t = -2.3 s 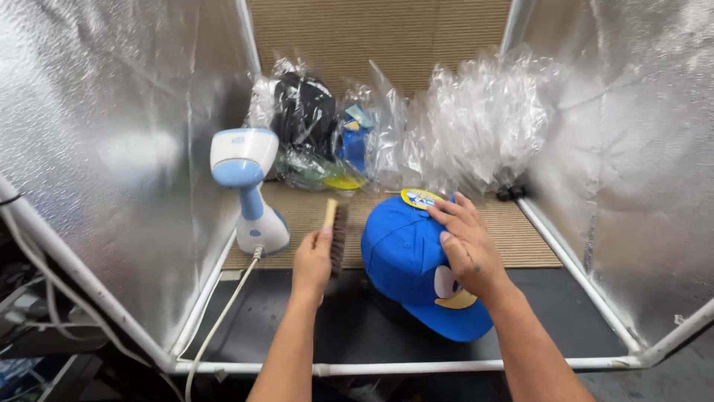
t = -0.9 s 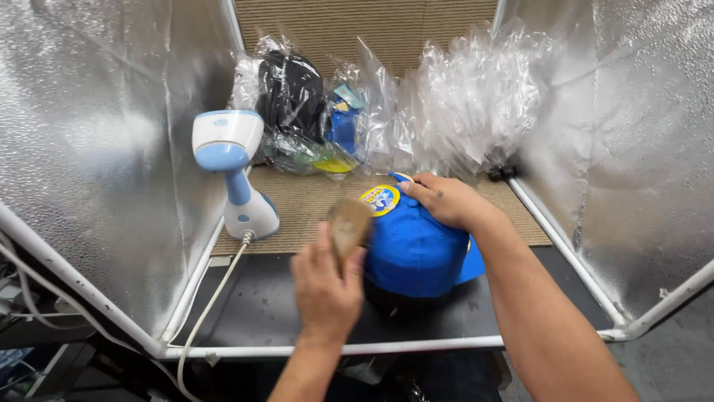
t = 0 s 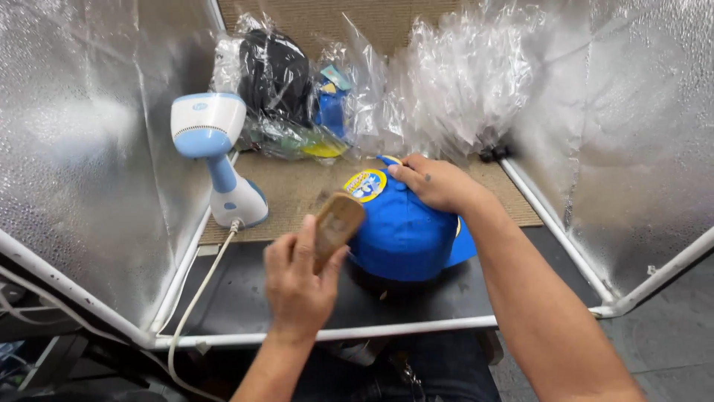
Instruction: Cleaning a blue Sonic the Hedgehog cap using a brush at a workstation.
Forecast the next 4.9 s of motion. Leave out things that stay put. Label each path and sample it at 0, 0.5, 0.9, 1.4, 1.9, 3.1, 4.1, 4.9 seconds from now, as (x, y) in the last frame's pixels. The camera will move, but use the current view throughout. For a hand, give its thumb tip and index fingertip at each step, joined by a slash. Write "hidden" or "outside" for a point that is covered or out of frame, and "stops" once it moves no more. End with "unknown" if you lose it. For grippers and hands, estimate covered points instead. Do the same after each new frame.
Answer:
blue Sonic cap: (404, 226) (398, 218) (397, 213) (394, 215) (398, 212) (394, 238) stops
wooden bristle brush: (337, 227) (445, 270) (449, 262) (422, 234) (438, 265) (300, 178) (351, 183) (374, 217)
left hand: (356, 258)/(326, 223) (437, 284)/(436, 256) (440, 287)/(428, 236) (419, 258)/(396, 213) (424, 284)/(416, 247) (302, 174)/(283, 166) (357, 205)/(335, 184) (362, 236)/(342, 202)
right hand: (393, 167)/(399, 172) (392, 166)/(396, 174) (403, 155)/(401, 177) (403, 157)/(407, 188) (399, 158)/(395, 177) (389, 217)/(378, 149) (410, 224)/(418, 221) (416, 223)/(419, 221)

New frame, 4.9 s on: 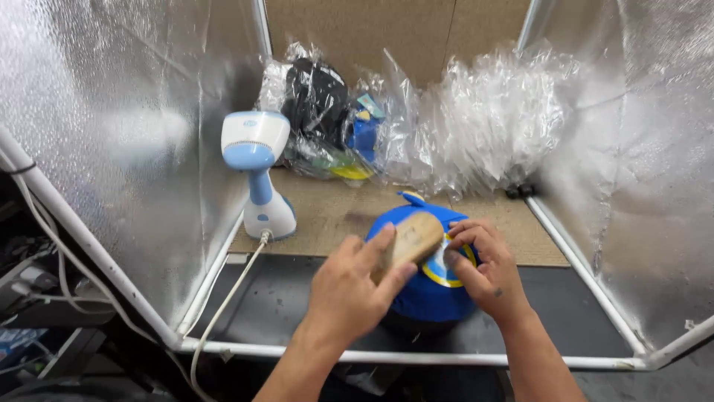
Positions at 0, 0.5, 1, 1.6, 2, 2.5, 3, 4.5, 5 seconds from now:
wooden bristle brush: (411, 245) (393, 208) (358, 217) (386, 227) (425, 221) (406, 240) (410, 295) (371, 256) (346, 226)
left hand: (399, 262)/(379, 227) (398, 226)/(381, 201) (362, 219)/(348, 216) (371, 229)/(360, 217) (416, 234)/(401, 215) (397, 253)/(379, 229) (402, 318)/(371, 273) (371, 284)/(346, 253) (331, 219)/(356, 223)
right hand: (450, 253)/(452, 252) (449, 253)/(451, 254) (448, 251)/(450, 251) (449, 249)/(452, 251) (450, 248)/(458, 248) (451, 250)/(453, 251) (453, 248)/(450, 247) (450, 251)/(447, 249) (470, 276)/(460, 241)

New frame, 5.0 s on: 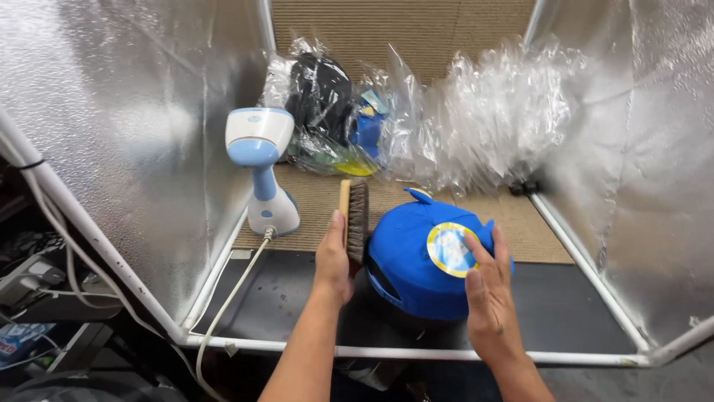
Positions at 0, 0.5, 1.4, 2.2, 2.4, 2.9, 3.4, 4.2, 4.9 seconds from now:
blue Sonic cap: (430, 259) (441, 256) (440, 266) (443, 259) (445, 268) (442, 260) (447, 266) (451, 266) (433, 251)
wooden bristle brush: (353, 221) (388, 297) (371, 267) (377, 252) (405, 244) (392, 203) (409, 239) (409, 233) (472, 277)
left hand: (338, 215)/(362, 219) (400, 312)/(386, 301) (383, 292)/(365, 261) (385, 286)/(362, 251) (406, 269)/(383, 233) (396, 215)/(383, 221) (406, 268)/(384, 230) (420, 266)/(389, 229) (458, 304)/(433, 259)
right hand: (476, 273)/(466, 238) (481, 230)/(466, 213) (438, 204)/(435, 205) (438, 205)/(434, 207) (435, 206)/(436, 209) (437, 203)/(434, 209) (443, 205)/(433, 206) (442, 209)/(426, 204) (443, 209)/(428, 202)

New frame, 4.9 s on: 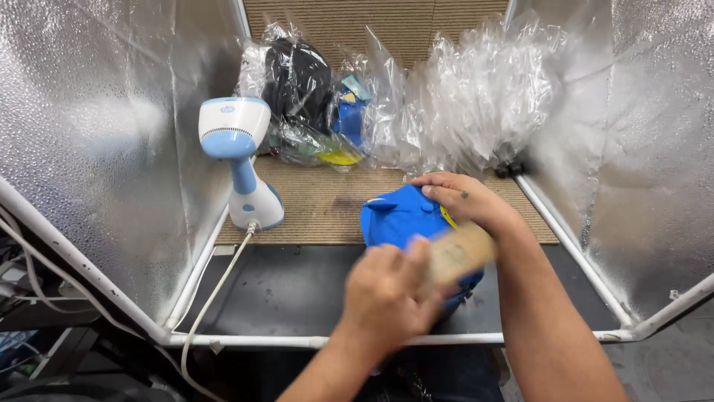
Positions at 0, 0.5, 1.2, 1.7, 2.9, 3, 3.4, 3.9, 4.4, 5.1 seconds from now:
blue Sonic cap: (418, 232) (427, 245) (424, 230) (426, 244) (437, 254) (438, 259) (434, 248) (446, 257) (448, 246) (451, 253)
wooden bristle brush: (455, 257) (382, 261) (426, 262) (324, 212) (373, 243) (372, 243) (371, 207) (415, 202) (416, 227) (427, 232)
left hand: (442, 285)/(415, 241) (386, 288)/(360, 253) (420, 286)/(396, 233) (317, 211)/(323, 216) (373, 254)/(359, 246) (380, 249)/(364, 240) (379, 221)/(352, 207) (421, 219)/(391, 201) (407, 247)/(383, 221) (435, 272)/(405, 229)
right hand: (426, 188)/(411, 183) (426, 187)/(412, 182) (426, 185)/(413, 179) (529, 154)/(508, 147) (421, 186)/(413, 179) (429, 179)/(420, 183) (432, 170)/(425, 182) (437, 168)/(424, 182) stops

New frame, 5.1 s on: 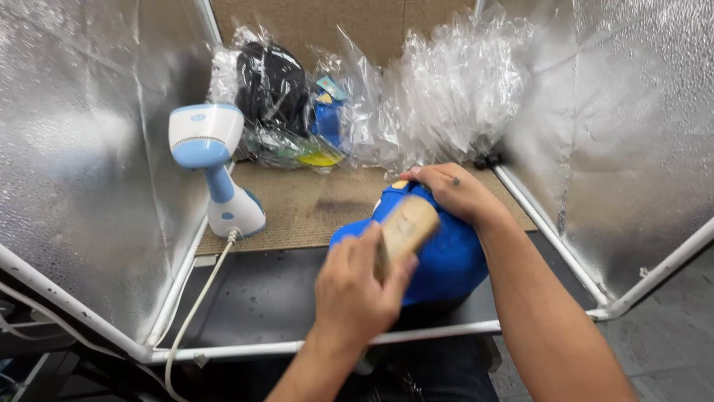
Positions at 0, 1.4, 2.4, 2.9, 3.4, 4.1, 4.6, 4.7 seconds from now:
blue Sonic cap: (433, 251) (425, 243) (422, 247) (422, 248) (420, 246) (419, 243) (414, 250) (421, 242)
wooden bristle brush: (405, 232) (387, 253) (363, 207) (359, 215) (352, 232) (401, 308) (291, 225) (332, 258)
left hand: (415, 272)/(384, 231) (396, 288)/(374, 252) (373, 222)/(350, 215) (363, 221)/(346, 233) (359, 244)/(343, 225) (378, 327)/(391, 282) (302, 245)/(275, 228) (339, 268)/(313, 256)

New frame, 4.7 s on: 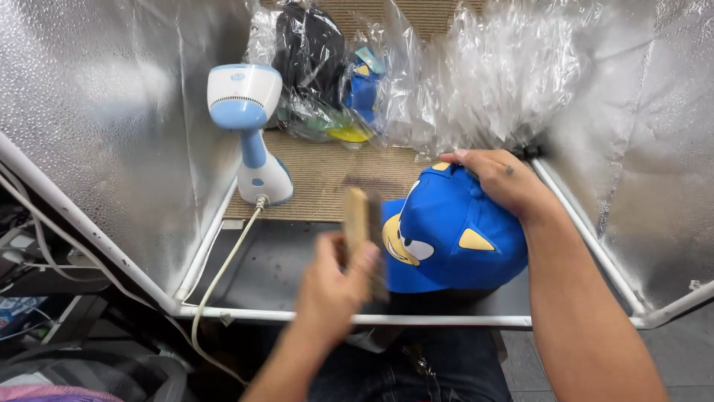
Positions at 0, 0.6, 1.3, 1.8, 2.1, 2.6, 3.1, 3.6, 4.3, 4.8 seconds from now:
blue Sonic cap: (455, 232) (457, 233) (453, 242) (449, 233) (460, 245) (460, 237) (448, 221) (446, 230) (449, 204) (437, 230)
wooden bristle brush: (364, 240) (386, 222) (416, 181) (387, 194) (446, 185) (406, 191) (495, 242) (397, 207) (487, 271) (513, 233)
left hand: (371, 250)/(342, 236) (403, 216)/(363, 208) (408, 197)/(401, 185) (388, 203)/(376, 189) (428, 205)/(425, 180) (404, 211)/(393, 189) (493, 271)/(489, 231) (394, 218)/(379, 190) (481, 286)/(474, 218) (440, 221)/(426, 180)
right hand: (457, 155)/(441, 164) (455, 156)/(440, 167) (456, 160)/(442, 170) (457, 155)/(440, 168) (456, 152)/(442, 169) (487, 144)/(468, 135) (528, 211)/(524, 189) (517, 209)/(500, 200) (510, 302)/(513, 271) (517, 225)/(520, 218)

